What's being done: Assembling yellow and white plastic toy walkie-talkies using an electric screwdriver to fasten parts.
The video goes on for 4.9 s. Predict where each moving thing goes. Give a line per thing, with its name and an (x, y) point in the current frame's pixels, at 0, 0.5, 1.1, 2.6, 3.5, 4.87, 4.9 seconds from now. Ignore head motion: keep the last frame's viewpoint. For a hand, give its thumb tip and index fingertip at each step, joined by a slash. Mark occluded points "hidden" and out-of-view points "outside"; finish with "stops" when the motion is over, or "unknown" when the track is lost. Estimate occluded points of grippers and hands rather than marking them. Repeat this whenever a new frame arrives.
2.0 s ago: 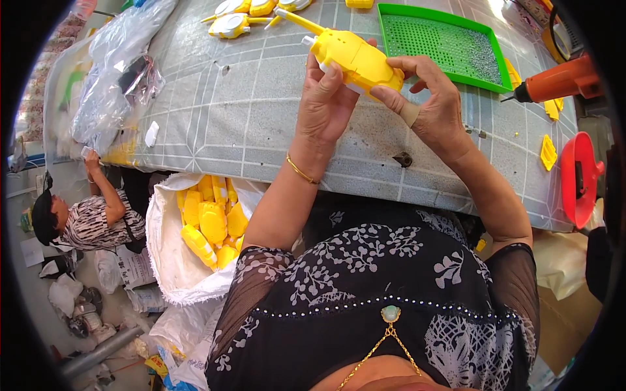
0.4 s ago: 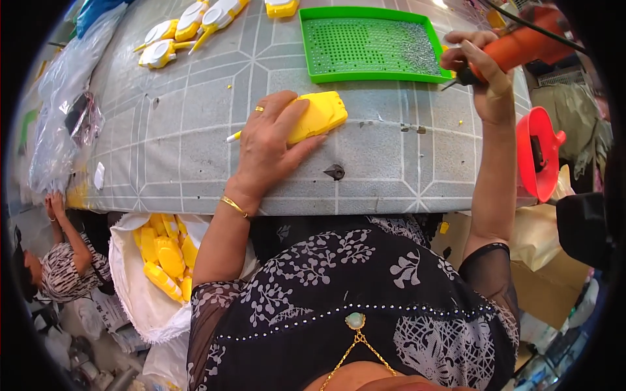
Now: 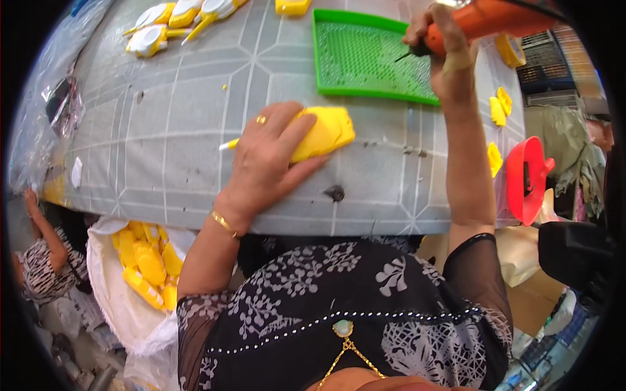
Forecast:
orange electric screwdriver: (476, 22) (541, 61) (470, 25) (458, 35) (447, 39) (443, 88) (442, 88)
right hand: (430, 14)/(430, 21) (490, 36)/(490, 26) (437, 8)/(446, 11) (438, 15)/(444, 25) (424, 24)/(430, 35) (449, 65)/(434, 58) (449, 66)/(434, 59)

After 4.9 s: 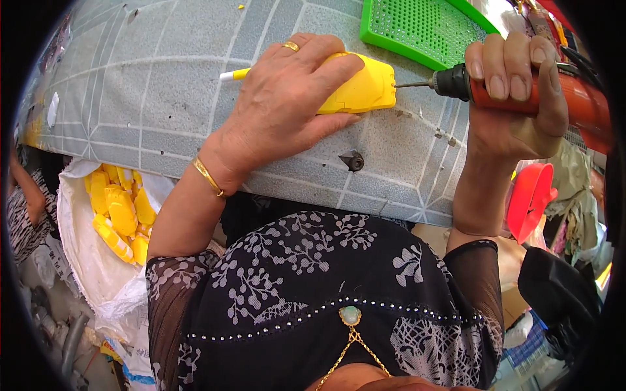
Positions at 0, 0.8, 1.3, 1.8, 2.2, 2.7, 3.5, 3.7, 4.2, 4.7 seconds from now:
yellow and white toy walkie-talkie: (342, 84) (343, 84) (346, 84) (244, 66) (133, 233) hidden hidden hidden hidden hidden
orange electric screwdriver: (543, 98) (531, 97) (531, 108) (536, 89) (577, 81) (590, 138) (581, 187) stops
yellow and white toy walkie-talkie: outside outside outside outside outside outside outside (365, 59) (406, 171) (379, 207)
yellow plastic battery cover: (525, 126) (525, 126) (525, 126) (525, 126) (525, 126) (519, 119) (512, 110) (506, 106) (507, 176) (421, 131)
left hand: (344, 115)/(358, 64) (341, 113)/(359, 64) (353, 121)/(363, 67) (284, 101)/(272, 45) (108, 190)/(84, 161) outside outside outside/(343, 5) (361, 74)/(412, 111) (309, 65)/(390, 111)
right hand: (554, 81)/(543, 64) (532, 75)/(522, 85) (516, 96)/(512, 99) (585, 106)/(562, 99) (541, 38)/(536, 32) (561, 104)/(565, 87) (506, 112)/(512, 101) (507, 113)/(509, 101) (528, 178)/(523, 146) (434, 135)/(417, 66)

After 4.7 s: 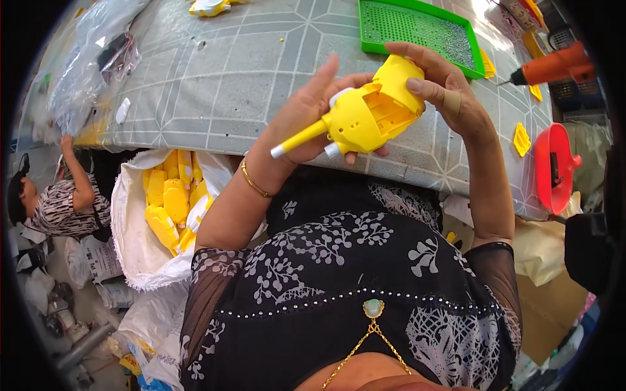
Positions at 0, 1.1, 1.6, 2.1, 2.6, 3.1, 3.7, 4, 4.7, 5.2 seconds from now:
orange electric screwdriver: (556, 66) (556, 66) (556, 66) (556, 66) (556, 66) (556, 66) (556, 66) (556, 66) (569, 85) outside
yellow and white toy walkie-talkie: (372, 115) (354, 101) (357, 98) (354, 104) (354, 103) (350, 106) (363, 93) (362, 91) (361, 90) (350, 84)
yellow plastic battery cover: (399, 82) (382, 104) (383, 100) (379, 108) (378, 106) (373, 109) (381, 90) (381, 91) (377, 88) (363, 79)
left hand: (323, 55)/(383, 83) (357, 119)/(344, 68) (360, 128)/(346, 68) (359, 135)/(346, 73) (357, 137)/(344, 74) (351, 137)/(340, 76) (313, 113)/(320, 114) (371, 117)/(363, 70) (367, 112)/(360, 76) (359, 107)/(346, 70)
right hand: (410, 83)/(392, 50) (393, 127)/(386, 84) (385, 130)/(388, 86) (381, 140)/(380, 98) (383, 137)/(380, 102) (381, 140)/(374, 102) (379, 114)/(381, 76) (382, 112)/(377, 75) (553, 78)/(548, 64) outside

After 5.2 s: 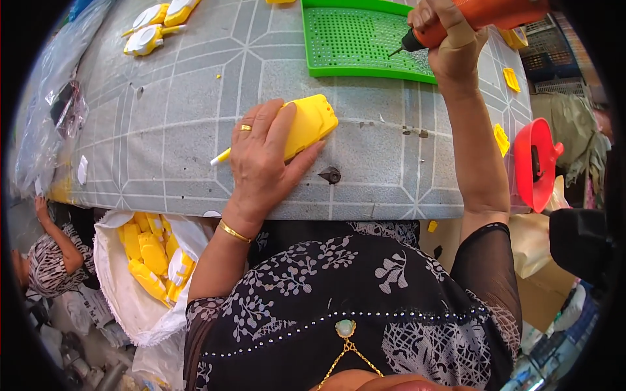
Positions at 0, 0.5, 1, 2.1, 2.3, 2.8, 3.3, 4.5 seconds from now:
orange electric screwdriver: (474, 14) (459, 11) (471, 18) (435, 47) (424, 53) (413, 55) hidden (508, 79)
yellow and white toy walkie-talkie: (298, 127) (296, 124) (294, 126) (286, 129) (287, 129) (272, 132) (142, 204) hidden
yellow plastic battery cover: (313, 118) (315, 116) (315, 118) (315, 117) (316, 116) (310, 118) (182, 153) hidden
yellow and white toy walkie-talkie: (150, 17) (150, 17) hidden hidden hidden hidden hidden (184, 27)
yellow and white toy walkie-talkie: (144, 40) (144, 40) (144, 40) hidden hidden hidden hidden (170, 70)
left hand: (314, 145)/(292, 108) (315, 145)/(293, 107) (315, 145)/(293, 109) (318, 145)/(295, 107) (320, 146)/(297, 108) (322, 148)/(301, 104) (209, 180)/(173, 153) (212, 49)/(191, 25)
right hand: outside outside outside (413, 23)/(409, 37) (389, 32)/(390, 48) (369, 46)/(384, 61) unknown

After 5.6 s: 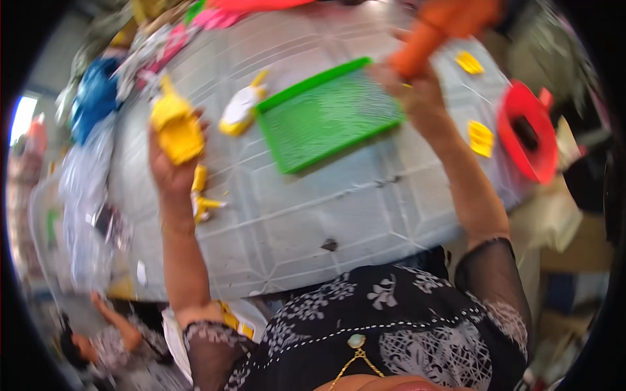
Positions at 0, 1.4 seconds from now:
yellow and white toy walkie-talkie: (177, 129) (291, 228)
yellow plastic battery cover: (406, 86) (297, 234)
left hand: (154, 122)/(185, 102) (278, 246)/(276, 207)
right hand: (378, 74)/(394, 40) (310, 241)/(286, 218)

